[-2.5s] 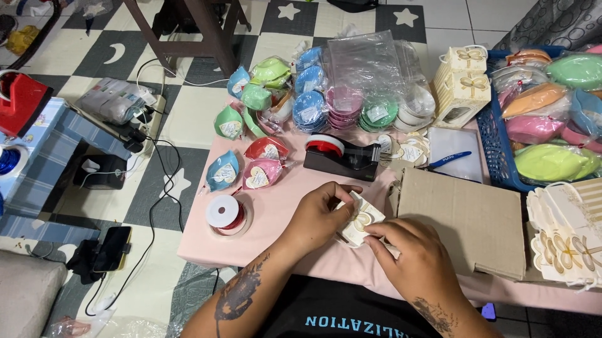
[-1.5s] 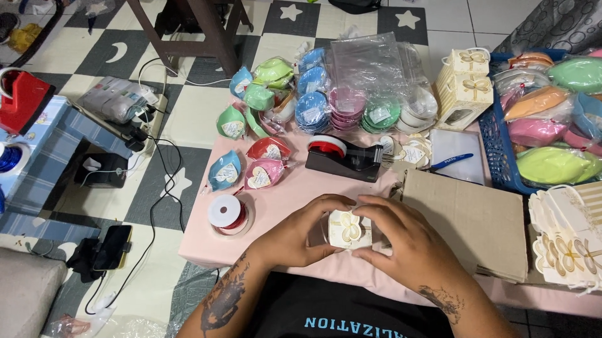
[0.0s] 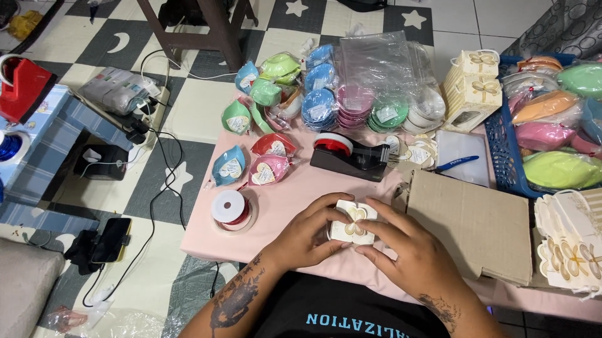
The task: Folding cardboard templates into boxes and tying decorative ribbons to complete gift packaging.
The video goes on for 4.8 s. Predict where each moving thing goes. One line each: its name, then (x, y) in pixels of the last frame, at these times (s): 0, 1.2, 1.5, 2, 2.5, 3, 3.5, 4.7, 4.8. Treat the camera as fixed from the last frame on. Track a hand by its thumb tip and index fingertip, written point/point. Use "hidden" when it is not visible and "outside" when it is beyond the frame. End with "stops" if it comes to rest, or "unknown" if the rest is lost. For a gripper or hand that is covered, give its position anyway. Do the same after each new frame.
left hand: (346, 243)/(350, 222) (343, 220)/(344, 216) (345, 224)/(346, 216) (344, 226)/(355, 210) (343, 224)/(350, 199) (350, 206)/(357, 202) stops
right hand: (360, 251)/(359, 224) (358, 244)/(357, 228) (359, 245)/(358, 229) (362, 246)/(358, 232) (363, 244)/(358, 230) (363, 242)/(358, 235) stops

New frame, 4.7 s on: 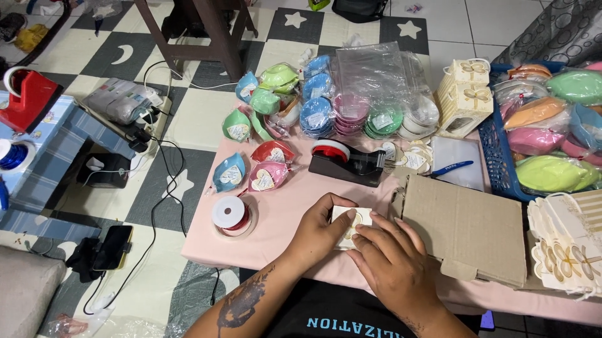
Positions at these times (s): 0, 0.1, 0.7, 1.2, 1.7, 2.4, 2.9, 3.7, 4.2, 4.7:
left hand: (353, 211)/(353, 209) (350, 212)/(353, 208) (344, 243)/(352, 238) (354, 251)/(350, 233) (351, 251)/(351, 233) stops
right hand: (349, 249)/(357, 242) (349, 248)/(355, 242) (364, 254)/(358, 245) (385, 162)/(375, 156) (366, 158)/(372, 164) (381, 154)/(382, 161) (393, 162)/(395, 170) (392, 165)/(391, 170) (402, 158)/(399, 166) (367, 224)/(358, 226)

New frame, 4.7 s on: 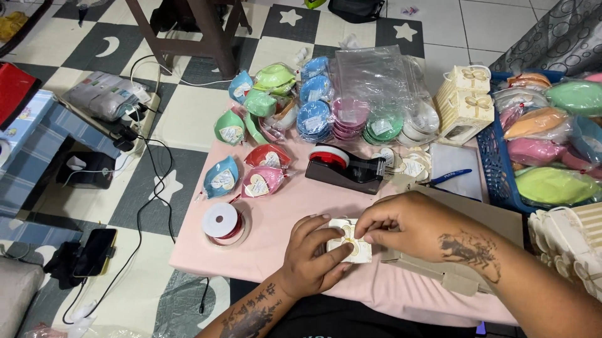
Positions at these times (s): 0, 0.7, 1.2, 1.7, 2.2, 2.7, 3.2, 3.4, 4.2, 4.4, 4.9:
cream gift box with gold bow: (350, 240) (350, 244) (352, 244) (352, 244) (356, 245) (364, 246) (365, 246) (365, 247) (360, 248) stops
left hand: (348, 264)/(348, 246) (357, 265)/(348, 247) (357, 257)/(354, 232) (352, 252)/(348, 214) (353, 252)/(346, 222) (355, 251)/(354, 220) (355, 252)/(352, 220) (356, 249)/(353, 219) (356, 249)/(356, 215) stops
right hand: (366, 237)/(356, 239) (363, 236)/(349, 238) (365, 234)/(361, 238) (360, 237)/(352, 234) (362, 235)/(348, 223) (370, 240)/(354, 224) (370, 236)/(356, 222) (369, 236)/(355, 223) (362, 238)/(348, 218) (363, 235)/(352, 210) (363, 233)/(355, 205)

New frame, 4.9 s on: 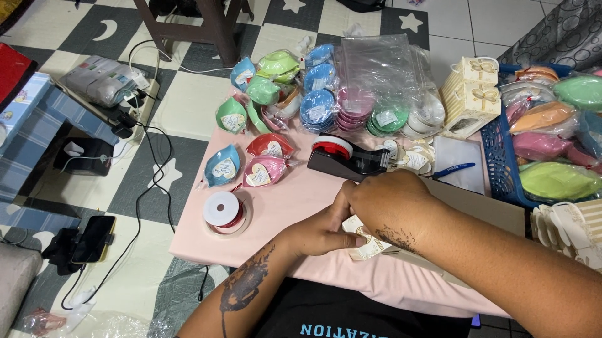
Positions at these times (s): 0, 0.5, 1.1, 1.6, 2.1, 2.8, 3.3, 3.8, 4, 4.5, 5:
cream gift box with gold bow: (365, 239) (368, 236) (370, 232) (369, 235) (370, 236) (339, 216) (349, 223) (348, 218) (350, 219) (378, 233) (388, 217)
left hand: (363, 240)/(362, 207) (364, 244)/(371, 201) (365, 242)/(372, 203) (363, 251)/(373, 216) (362, 265)/(369, 226) (344, 222)/(332, 188) (323, 229)/(324, 173) (353, 236)/(366, 209) (361, 239)/(358, 197) (364, 250)/(360, 194) (372, 243)/(372, 178)
right hand: (368, 225)/(361, 197) (370, 223)/(373, 192) (382, 227)/(398, 196) (384, 226)/(394, 207) (394, 209)/(398, 199) (368, 261)/(376, 205) (365, 246)/(375, 197) (380, 233)/(383, 195) (386, 239)/(406, 181) (392, 234)/(391, 186) (398, 246)/(394, 186)

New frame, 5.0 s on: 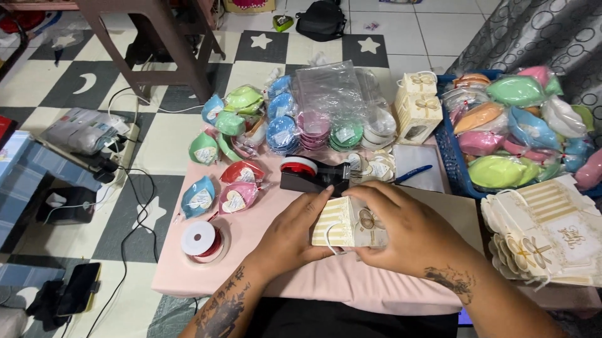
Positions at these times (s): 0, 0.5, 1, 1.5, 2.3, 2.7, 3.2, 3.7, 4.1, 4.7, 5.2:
cream gift box with gold bow: (348, 223) (441, 123) (415, 138) (416, 137) (426, 136) (431, 135) stops
cream and gold striped box template: (546, 225) (546, 225) (546, 225) (546, 225) (546, 225) (546, 225) (546, 225) (587, 227) (571, 228) (576, 218) (492, 197)
left hand: (339, 251)/(329, 189) (322, 211)/(325, 190) (320, 213)/(328, 200) (321, 213)/(329, 203) (319, 213)/(328, 202) (317, 213)/(328, 205) (315, 213)/(326, 207) (313, 214)/(327, 206) (314, 213)/(327, 207) (315, 213)/(325, 209) (323, 206)/(332, 206)
right hand: (360, 249)/(348, 194) (444, 146)/(446, 93) (431, 156)/(424, 126) (431, 149)/(422, 121) (435, 148)/(426, 106) (530, 204)/(527, 168) (532, 252)/(590, 216) (545, 245)/outside (591, 228)/outside outside (547, 181)/(545, 171)

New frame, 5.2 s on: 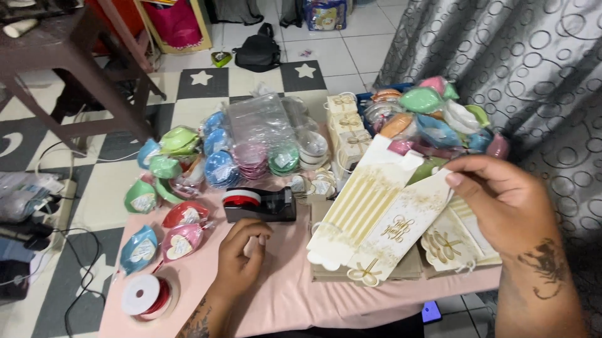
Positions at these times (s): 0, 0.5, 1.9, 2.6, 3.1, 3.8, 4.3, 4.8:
cream and gold striped box template: (378, 212) (255, 236) (217, 201) (223, 203) (235, 207) (246, 233) (252, 248) (257, 245)
left hand: (260, 236)/(271, 234) (232, 225)/(271, 218) (246, 227)/(203, 183) (256, 233)/(210, 186) (250, 243)/(225, 185) (239, 238)/(244, 183) (233, 223)/(233, 208) (247, 211)/(249, 215)
right hand: (449, 178)/(447, 170) (277, 177)/(271, 172) (246, 185)/(239, 178) (251, 187)/(239, 176) (260, 181)/(243, 179) (267, 193)/(265, 194) (254, 207)/(258, 210) (255, 201)/(258, 205)

